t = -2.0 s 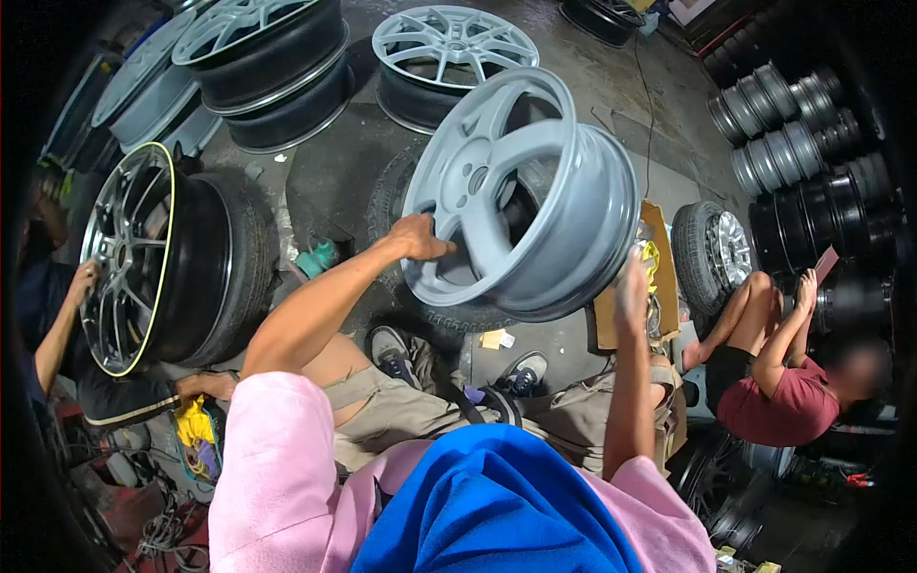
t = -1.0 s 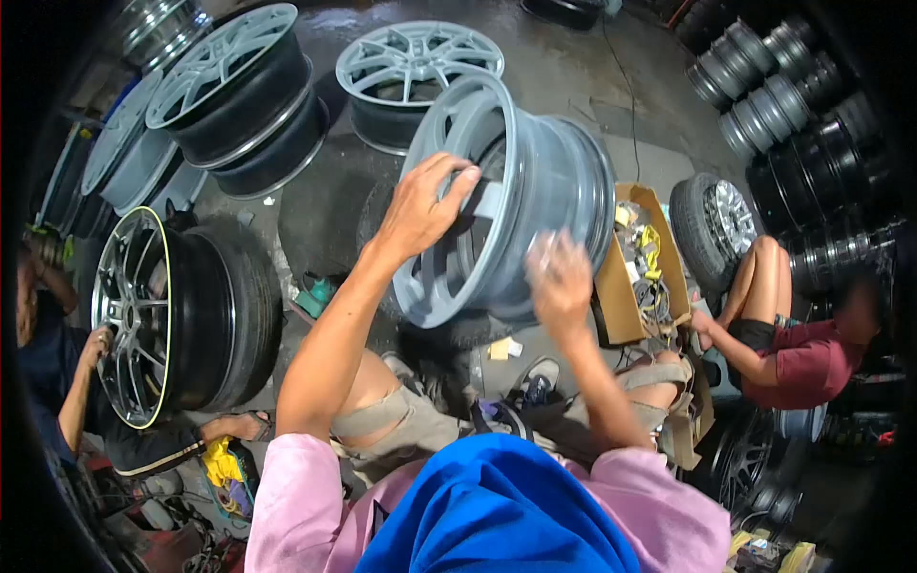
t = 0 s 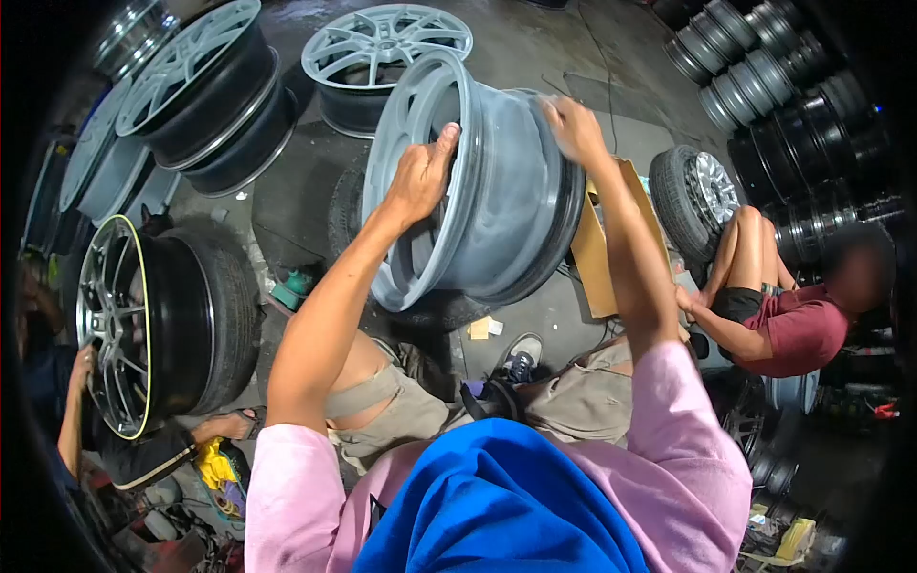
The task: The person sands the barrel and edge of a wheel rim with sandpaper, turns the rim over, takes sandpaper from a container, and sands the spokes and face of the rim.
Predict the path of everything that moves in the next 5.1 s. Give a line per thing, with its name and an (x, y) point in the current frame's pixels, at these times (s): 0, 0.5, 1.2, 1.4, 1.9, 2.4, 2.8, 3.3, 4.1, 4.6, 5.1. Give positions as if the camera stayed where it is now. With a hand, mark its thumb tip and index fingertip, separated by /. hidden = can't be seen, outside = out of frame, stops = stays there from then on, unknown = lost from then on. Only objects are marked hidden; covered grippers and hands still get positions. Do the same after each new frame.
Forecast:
white and tan sandpaper piece: (549, 105) (581, 126) (539, 282) (577, 237) (482, 244) (503, 155) (536, 111) (553, 174) (491, 333) (516, 306) (594, 185)
left hand: (451, 127)/(439, 173) (397, 153)/(395, 139) (379, 195)/(378, 216) (381, 203)/(363, 230) (405, 204)/(387, 233) (401, 169)/(386, 187) (454, 169)/(460, 195) (484, 171)/(487, 209) (416, 136)/(427, 163) (374, 244)/(361, 218) (404, 228)/(372, 229)
right hand: (543, 104)/(545, 106) (573, 135)/(573, 120) (525, 296)/(531, 274) (565, 253)/(569, 232) (477, 266)/(473, 243) (490, 184)/(489, 165) (533, 108)/(535, 112) (554, 202)/(552, 178) (492, 349)/(487, 332) (536, 293)/(510, 282) (598, 179)/(577, 190)

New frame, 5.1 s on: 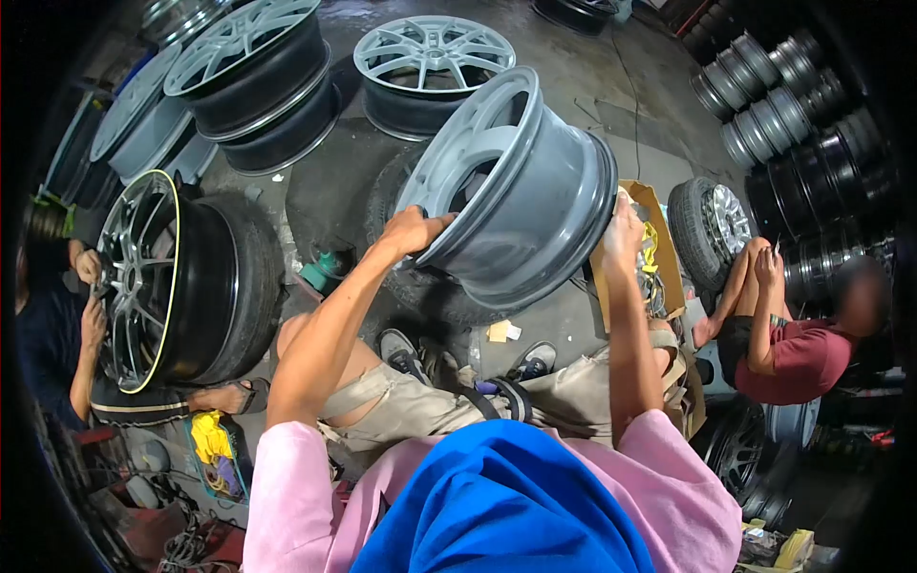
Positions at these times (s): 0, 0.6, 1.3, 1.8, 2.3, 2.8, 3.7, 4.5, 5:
light gray six-spoke wheel rim: (506, 192) (498, 183) (507, 184) (508, 185) (517, 182) (503, 176) (494, 173) (486, 184) (505, 180)
white and tan sandpaper piece: (622, 199) (555, 107) (566, 123) (588, 149) (575, 257) (568, 119) (499, 208) (538, 77) (469, 232)
left hand: (449, 218)/(415, 218) (445, 157)/(430, 178) (503, 172)/(497, 206) (508, 177)/(478, 223) (518, 181)/(491, 219) (517, 188)/(489, 219) (450, 190)/(454, 212) (420, 213)/(402, 207) (410, 230)/(399, 214)
right hand: (626, 194)/(606, 203) (553, 103)/(557, 116) (564, 122)/(572, 139) (588, 153)/(593, 152) (578, 278)/(580, 253) (565, 118)/(575, 128) (491, 218)/(492, 192) (538, 81)/(536, 80) (467, 256)/(458, 242)

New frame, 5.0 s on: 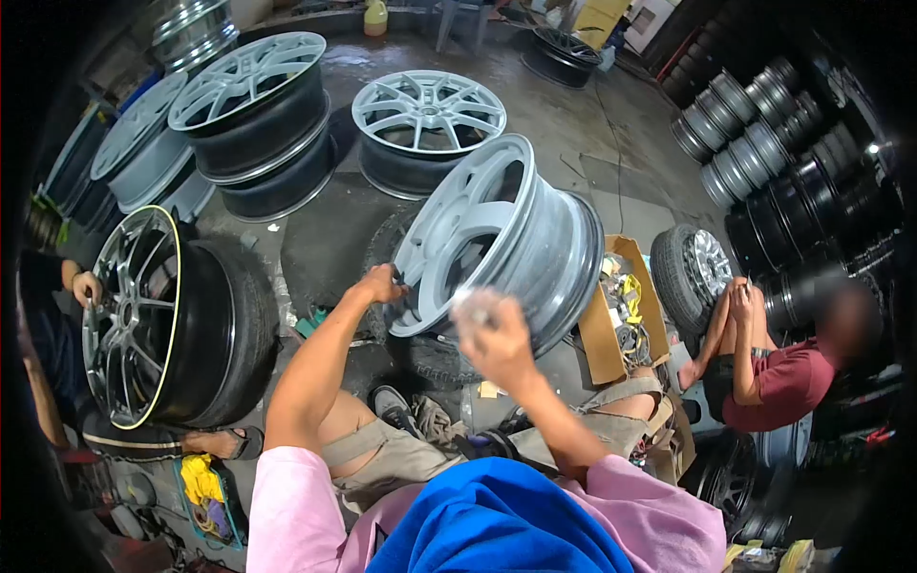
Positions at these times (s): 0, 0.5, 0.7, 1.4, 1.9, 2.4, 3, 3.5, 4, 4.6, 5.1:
light gray six-spoke wheel rim: (497, 244) (497, 252) (496, 246) (497, 254) (506, 251) (542, 277) (511, 289) (479, 270) stops
white and tan sandpaper piece: (470, 304) (553, 217) (482, 329) (595, 217) (546, 373) (632, 340) (605, 333) (600, 329) (595, 324) (499, 402) (488, 386)
left hand: (406, 292)/(395, 275) (411, 293)/(400, 275) (407, 290)/(400, 274) (416, 265)/(405, 275) (415, 283)/(409, 269) (514, 311)/(495, 283) (506, 303)/(475, 271) (441, 245)/(426, 260) (401, 232)/(391, 239) (437, 290)/(411, 263) unknown
right hand: (467, 326)/(460, 313) (549, 224)/(549, 209) (489, 343)/(481, 326) (595, 220)/(595, 218) (547, 390)/(545, 378) (641, 319)/(634, 309) (620, 323)/(607, 322) (592, 291)/(579, 295) (601, 321)/(590, 323) (498, 401)/(508, 391) unknown

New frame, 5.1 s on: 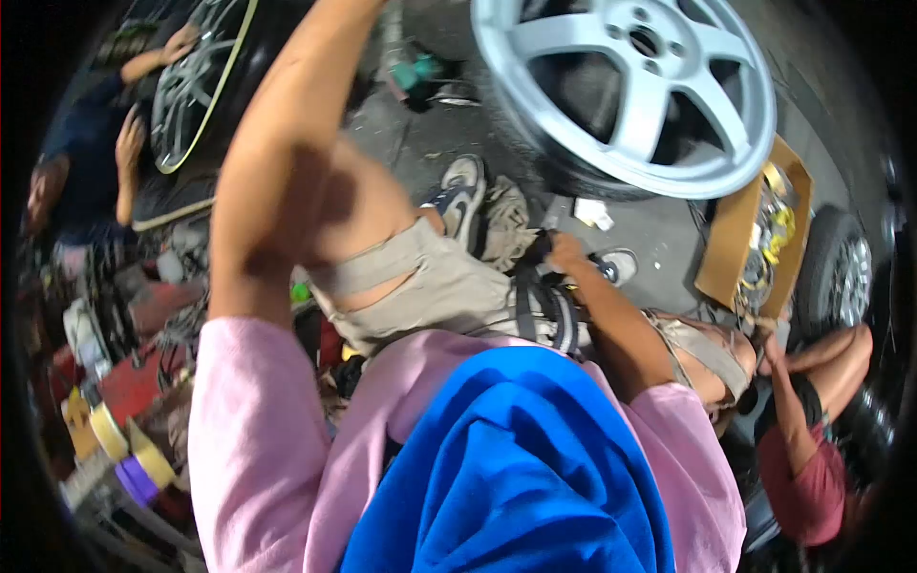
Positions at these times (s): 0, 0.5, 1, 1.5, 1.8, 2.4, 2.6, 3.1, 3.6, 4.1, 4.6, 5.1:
red toolbox with black lid: (337, 351) (337, 351) (337, 351) (345, 345) (352, 312) (355, 297) stops
dirty beige rag: hidden (333, 253) (333, 253) (333, 253) (333, 253) (355, 231) (357, 230) (362, 229) (325, 207) (341, 233) stops

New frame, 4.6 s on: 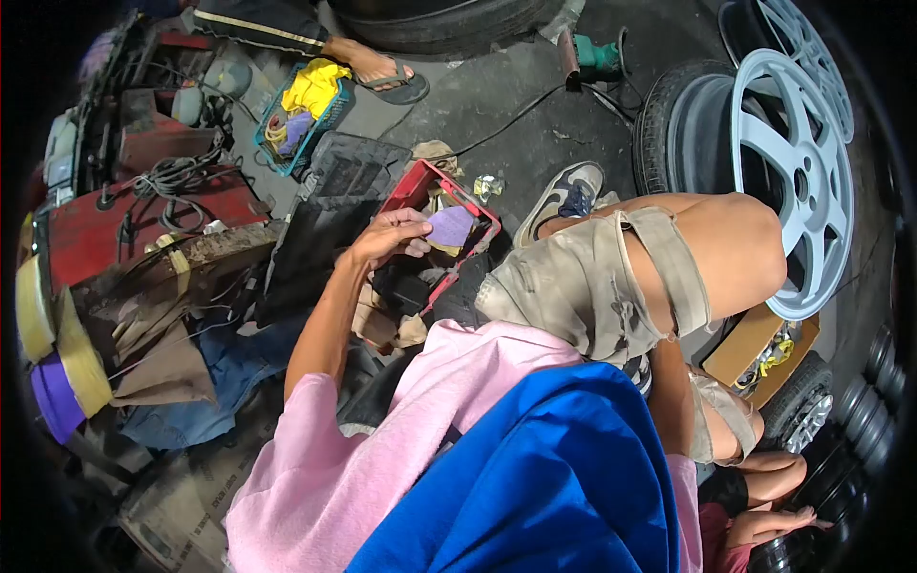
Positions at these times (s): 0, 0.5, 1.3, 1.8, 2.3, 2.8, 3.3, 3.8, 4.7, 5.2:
purple sandpaper piece: (450, 225) (456, 237) (623, 265) (752, 383) (797, 356) (782, 341) (763, 267) (757, 224) (789, 256) (769, 250)
left hand: (430, 228)/(427, 229) (437, 232)/(431, 235) (589, 259)/(587, 263) (756, 366)/(752, 358) (811, 67)/(792, 56) (752, 49)/(732, 41) (752, 45)/(735, 34) (743, 23)/(726, 24) (791, 97)/(771, 88) (753, 190)/(758, 186)
right hand: (645, 285)/(652, 284) (647, 283)/(655, 282) (713, 302)/(715, 296) (741, 375)/(755, 347) (802, 352)/(803, 348) (792, 336)/(783, 331) (757, 280)/(762, 271) (752, 245)/(756, 225) (779, 261)/(786, 256) (760, 254)/(769, 242)

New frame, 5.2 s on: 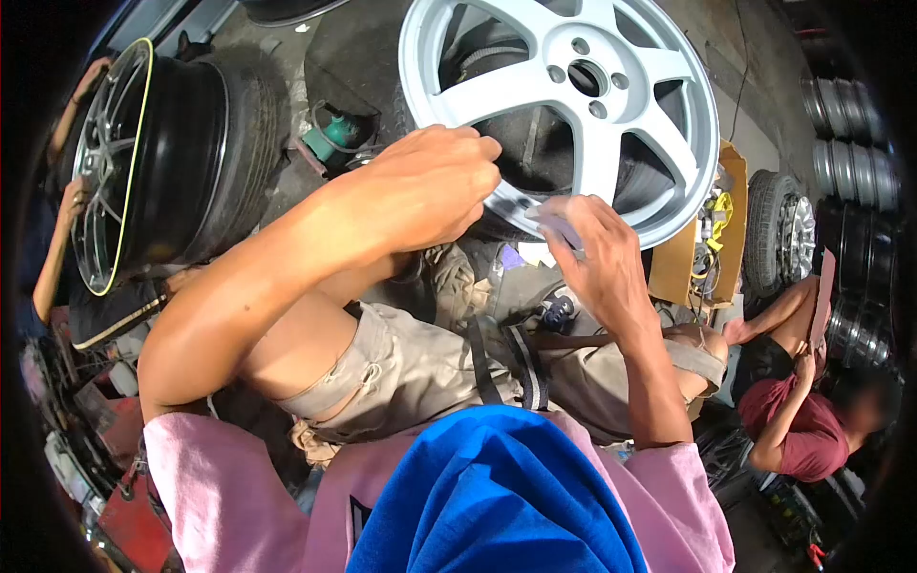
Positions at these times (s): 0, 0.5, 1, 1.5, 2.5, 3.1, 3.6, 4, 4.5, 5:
purple sandpaper piece: (559, 226) (479, 181) (476, 180) (495, 209) (827, 406) (819, 401) (823, 306) (603, 250) (493, 198) (526, 208)
left hand: (471, 202)/(480, 184) (410, 94)/(398, 86) (415, 104)/(393, 97) (417, 119)/(399, 108) (107, 218)/(107, 234) (100, 229)/(101, 246) (73, 160)/(80, 166) (512, 86)/(486, 64) (477, 77)/(454, 75) (492, 95)/(464, 77)
right hand: (551, 241)/(551, 220) (472, 184)/(479, 174) (470, 184)/(476, 175) (494, 216)/(489, 198) (827, 402)/(828, 403) (822, 399)/(825, 397) (820, 306)/(825, 296) (591, 254)/(587, 236) (491, 200)/(486, 185) (523, 220)/(517, 199)

